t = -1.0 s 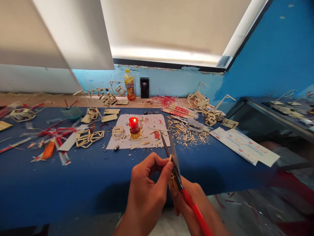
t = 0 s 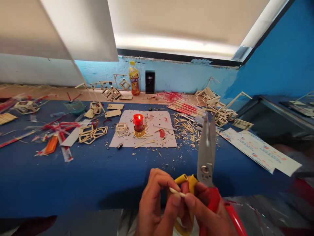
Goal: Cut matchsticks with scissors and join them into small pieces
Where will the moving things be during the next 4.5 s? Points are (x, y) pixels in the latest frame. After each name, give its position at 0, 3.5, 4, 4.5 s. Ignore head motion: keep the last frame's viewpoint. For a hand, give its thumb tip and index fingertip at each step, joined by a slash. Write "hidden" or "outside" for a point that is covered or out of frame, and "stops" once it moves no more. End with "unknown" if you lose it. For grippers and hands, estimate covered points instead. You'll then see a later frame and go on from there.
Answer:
scissors with red and yellow handles: (206, 180) (203, 210) (195, 203) (206, 186)
short pale wooden stick: (178, 193) (195, 187) (185, 187) hidden
left hand: (176, 193)/(178, 197) (198, 189)/(200, 213) (191, 184)/(193, 212) (144, 150)/(144, 155)
right hand: (185, 194)/(179, 194) outside/(180, 204) (180, 211)/(177, 214) (191, 192)/(204, 215)

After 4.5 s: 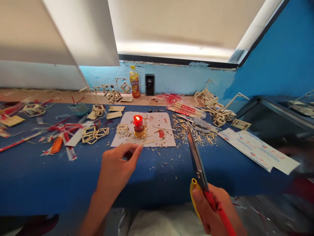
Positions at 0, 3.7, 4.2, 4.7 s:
scissors with red and yellow handles: (203, 184) (196, 198) (193, 195) (191, 194)
left hand: (143, 150)/(143, 155) (188, 174)/(188, 180) (182, 172)/(183, 180) (185, 172)/(183, 182)
right hand: (188, 188)/(200, 211) (190, 215)/(172, 188) (188, 215)/(174, 205) unknown

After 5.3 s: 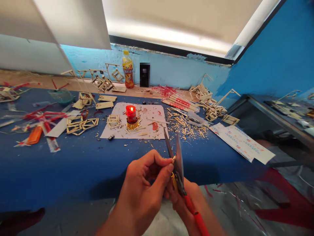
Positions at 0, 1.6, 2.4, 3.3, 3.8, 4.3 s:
scissors with red and yellow handles: (180, 183) (204, 165) (201, 167) (206, 161) (184, 192) (184, 195)
short pale wooden stick: (174, 159) (174, 177) (167, 171) (181, 182) (172, 175) (173, 175)
left hand: (175, 164)/(172, 174) (174, 169)/(175, 182) (175, 172)/(178, 182) (184, 186)/(185, 197) (177, 180)/(179, 188) (175, 178)/(173, 196)
right hand: (166, 187)/(165, 199) (179, 176)/(176, 173) (185, 177)/(176, 184) (195, 181)/(184, 181) (182, 228)/(165, 187) (171, 212)/(171, 205)

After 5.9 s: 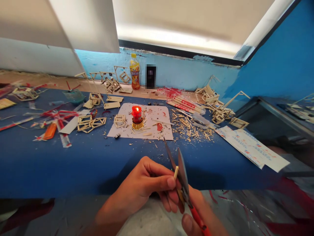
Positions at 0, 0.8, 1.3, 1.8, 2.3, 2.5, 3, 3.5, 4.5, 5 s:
scissors with red and yellow handles: (186, 195) (185, 193) (185, 192) (184, 192) (184, 192) (183, 197) (183, 195) (199, 177) (188, 140) (188, 140)
short pale wooden stick: (176, 174) (174, 176) (173, 177) (171, 175) (176, 175) (172, 183) (173, 179) (168, 176) (109, 151) (124, 146)
left hand: (179, 179)/(180, 194) (178, 174)/(179, 191) (177, 174)/(174, 197) (176, 170)/(176, 188) (177, 182)/(178, 191) (173, 184)/(173, 190) (174, 182)/(174, 195) (178, 181)/(168, 182) (110, 151)/(110, 152) unknown
right hand: (180, 219)/(165, 194) (171, 195)/(169, 202) unknown

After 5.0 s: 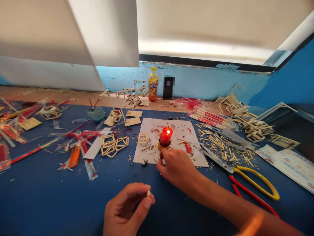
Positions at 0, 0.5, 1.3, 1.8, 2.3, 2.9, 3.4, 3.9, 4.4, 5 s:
short pale wooden stick: hidden (219, 188) outside hidden hidden hidden outside outside outside (297, 235)
short pale wooden stick: (173, 191) (207, 191) outside hidden hidden hidden hidden outside outside outside
right hand: (159, 162)/(161, 160) (217, 193)/(215, 190) (287, 228)/outside unknown

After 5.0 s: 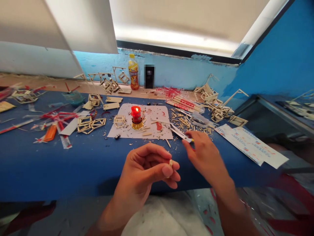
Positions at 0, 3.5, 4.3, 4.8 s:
scissors with red and yellow handles: (189, 140) (177, 178) (175, 176) (176, 175)
short pale wooden stick: (171, 163) (169, 152) stops
left hand: (178, 163)/(170, 156) (170, 155)/(170, 157) stops
right hand: (185, 140)/(183, 135) (178, 208)/(165, 175) (174, 222)/(166, 174) (166, 199)/(162, 186)

